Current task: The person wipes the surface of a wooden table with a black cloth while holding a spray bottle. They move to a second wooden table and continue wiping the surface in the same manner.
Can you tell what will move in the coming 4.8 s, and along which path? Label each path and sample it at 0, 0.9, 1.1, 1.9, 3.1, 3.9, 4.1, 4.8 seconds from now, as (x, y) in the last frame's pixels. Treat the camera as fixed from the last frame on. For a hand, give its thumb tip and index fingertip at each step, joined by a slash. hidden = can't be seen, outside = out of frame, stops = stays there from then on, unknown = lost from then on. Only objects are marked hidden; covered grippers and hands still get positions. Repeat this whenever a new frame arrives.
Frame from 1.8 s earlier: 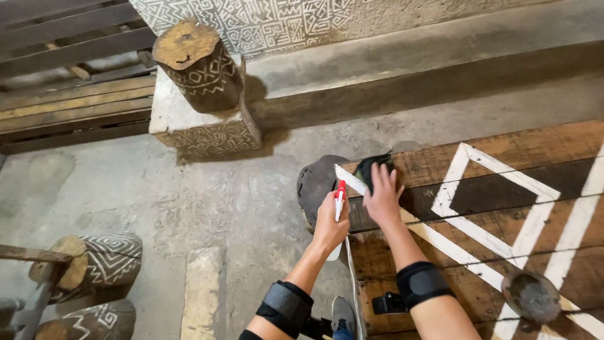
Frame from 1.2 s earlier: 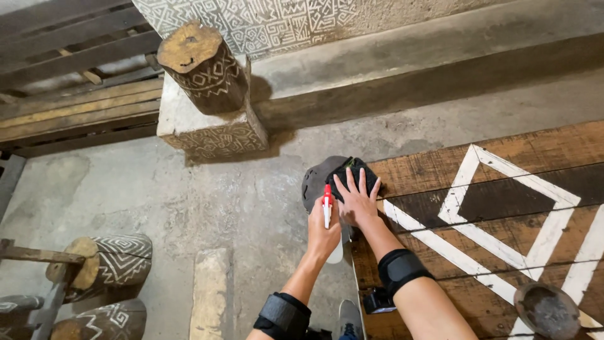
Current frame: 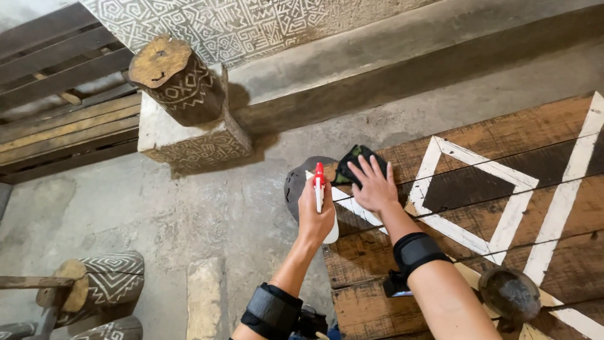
white spray bottle with red nozzle: (323, 201) (355, 191) (360, 189) (349, 193) (325, 206) (316, 212) (300, 224) (286, 273)
black cloth: (361, 165) (413, 152) (414, 154) (408, 169) (352, 198) (421, 188) (384, 194) (345, 226)
left hand: (328, 184)/(324, 176) (363, 178)/(361, 171) (370, 174)/(366, 167) (357, 181)/(354, 170) (330, 191)/(328, 183) (321, 198)/(318, 188) (304, 211)/(300, 200) (291, 257)/(288, 247)
right hand: (353, 185)/(350, 162) (404, 168)/(412, 145) (402, 171)/(411, 148) (393, 192)/(400, 164) (352, 226)/(342, 199) (402, 208)/(412, 181) (368, 220)/(375, 191) (343, 256)/(333, 228)

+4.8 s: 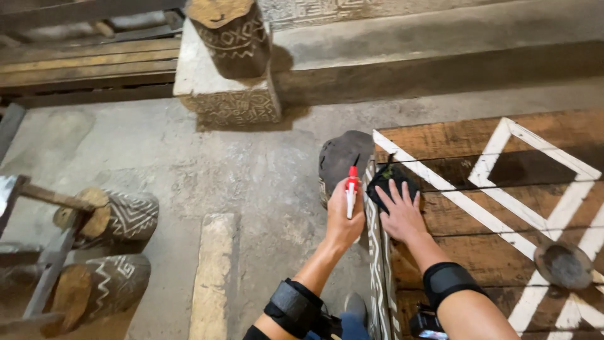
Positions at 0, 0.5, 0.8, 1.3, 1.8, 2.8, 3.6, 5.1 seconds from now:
white spray bottle with red nozzle: (351, 203) (383, 221) (413, 232) (403, 236) (384, 239) (394, 264) (318, 338) outside
black cloth: (391, 186) (408, 194) (448, 191) (477, 201) (402, 213) (474, 217) (363, 294) outside
left hand: (359, 189)/(356, 180) (392, 207)/(388, 197) (424, 214)/(419, 203) (412, 221)/(408, 212) (393, 222)/(388, 214) (404, 249)/(399, 238) (330, 318)/(323, 298) outside
right hand: (383, 214)/(378, 187) (406, 220)/(403, 190) (441, 214)/(443, 184) (457, 221)/(467, 193) (391, 242)/(388, 212) (455, 236)/(469, 213) (368, 296)/(362, 275) outside

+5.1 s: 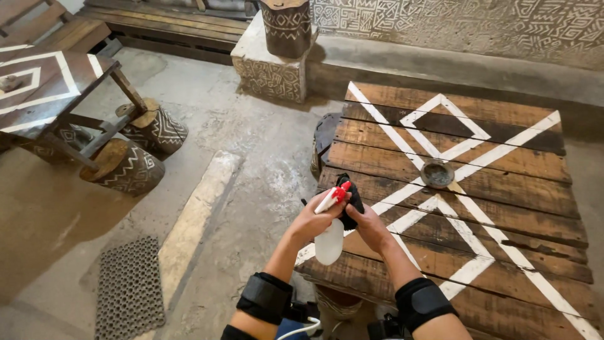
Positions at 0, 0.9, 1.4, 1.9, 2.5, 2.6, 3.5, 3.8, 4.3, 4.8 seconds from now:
white spray bottle with red nozzle: (329, 225) (292, 173) (289, 165) (291, 164) (317, 156) (324, 154) (334, 159) (335, 157) (306, 158) (290, 161)
black cloth: (347, 200) (385, 169) (355, 168) (346, 156) (350, 157) (358, 154) (397, 164) (404, 169) (370, 167) (338, 168)
left hand: (344, 203)/(348, 193) (299, 159)/(298, 153) (296, 152)/(296, 147) (298, 151)/(297, 146) (323, 147)/(321, 137) (330, 145)/(328, 135) (343, 148)/(341, 142) (342, 145)/(341, 139) (311, 150)/(311, 142) (296, 149)/(294, 143)
right hand: (350, 202)/(339, 204) (383, 168)/(387, 177) (331, 174)/(346, 156) (322, 167)/(329, 148) (334, 170)/(336, 153) (342, 166)/(345, 149) (378, 171)/(390, 157) (383, 176)/(396, 161) (347, 174)/(358, 157) (320, 185)/(322, 165)

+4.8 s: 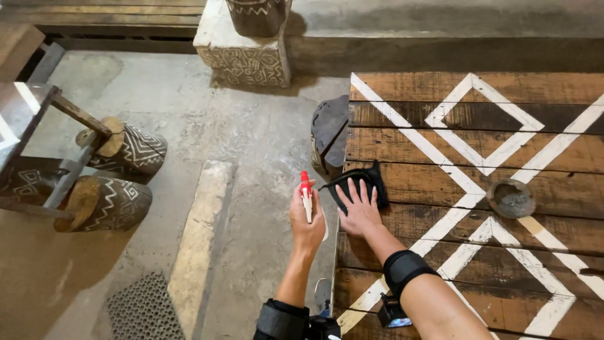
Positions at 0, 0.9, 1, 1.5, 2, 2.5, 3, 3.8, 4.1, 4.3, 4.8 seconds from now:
white spray bottle with red nozzle: (310, 207) (390, 243) (393, 244) (344, 248) (317, 248) (328, 247) (366, 258) (344, 268) (302, 283) (292, 289) (315, 300)
black cloth: (359, 188) (426, 202) (433, 205) (442, 209) (374, 209) (359, 218) (416, 217) (425, 235) (380, 230) (359, 233) (353, 249)
left hand: (315, 191)/(311, 181) (396, 229)/(392, 215) (397, 231)/(396, 218) (351, 235)/(347, 222) (325, 232)/(322, 221) (336, 232)/(333, 218) (372, 242)/(369, 229) (350, 252)/(347, 240) (308, 266)/(305, 254) (299, 272)/(297, 260) (321, 282)/(319, 270)
right hand: (339, 211)/(338, 185) (411, 221)/(421, 197) (416, 223)/(427, 198) (413, 224)/(426, 198) (353, 231)/(359, 200) (349, 246)/(345, 220) (403, 239)/(406, 213) (396, 253)/(409, 225) (355, 251)/(364, 224) (337, 258)/(342, 227) (344, 279)/(344, 250)

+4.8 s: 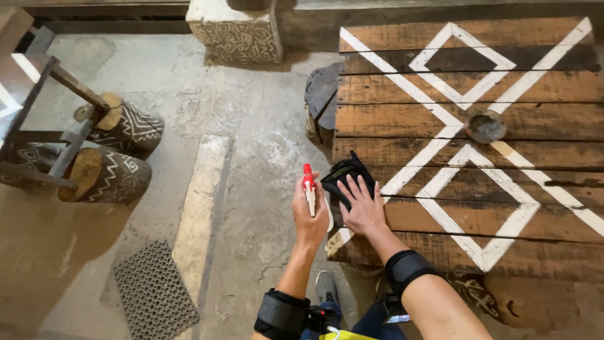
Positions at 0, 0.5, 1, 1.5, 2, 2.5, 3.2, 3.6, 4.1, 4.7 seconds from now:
white spray bottle with red nozzle: (313, 199) (371, 192) (370, 198) (297, 222) (292, 232) (354, 237) (372, 253) (317, 270) (301, 282) (388, 277)
black cloth: (347, 179) (407, 172) (443, 180) (366, 185) (332, 195) (396, 197) (447, 209) (379, 216) (339, 226) (418, 230)
left hand: (318, 184)/(316, 175) (377, 180)/(374, 166) (377, 185)/(374, 173) (302, 207)/(298, 196) (297, 217)/(295, 205) (363, 224)/(360, 209) (378, 238)/(376, 225) (322, 254)/(318, 242) (306, 267)/(302, 253) (396, 262)/(392, 247)
right hand: (340, 205)/(340, 181) (395, 193)/(400, 170) (422, 202)/(435, 179) (344, 208)/(353, 182) (318, 225)/(321, 198) (385, 224)/(391, 196) (433, 236)/(443, 208) (361, 246)/(364, 217) (331, 260)/(326, 231) (417, 260)/(416, 230)

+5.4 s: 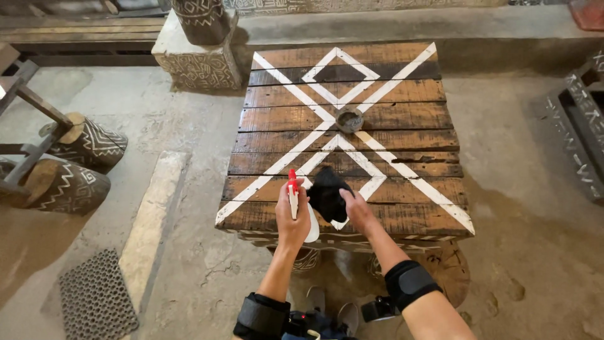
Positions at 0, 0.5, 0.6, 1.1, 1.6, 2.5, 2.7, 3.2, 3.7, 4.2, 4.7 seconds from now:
white spray bottle with red nozzle: (299, 205) (288, 170) (286, 164) (289, 153) (292, 150) (313, 141) (307, 143) (282, 156) (284, 161) (317, 164) (315, 163)
black cloth: (328, 195) (331, 165) (330, 165) (334, 161) (316, 150) (368, 147) (369, 148) (327, 152) (317, 161) (362, 157) (384, 163)
left hand: (303, 188)/(302, 179) (293, 156)/(292, 149) (292, 150)/(291, 143) (295, 142)/(295, 134) (298, 138)/(297, 133) (318, 130)/(318, 123) (312, 133)/(311, 126) (286, 144)/(284, 139) (289, 149)/(289, 143) (323, 152)/(323, 146) (319, 151)/(318, 143)
right hand: (342, 190)/(336, 195) (342, 176)/(364, 175) (336, 177)/(359, 168) (309, 176)/(323, 156) (300, 168)/(304, 148) (358, 161)/(363, 144) (352, 160)/(358, 144) (311, 164)/(315, 146) (305, 176)/(309, 157) (351, 172)/(360, 151) (370, 175)/(384, 158)

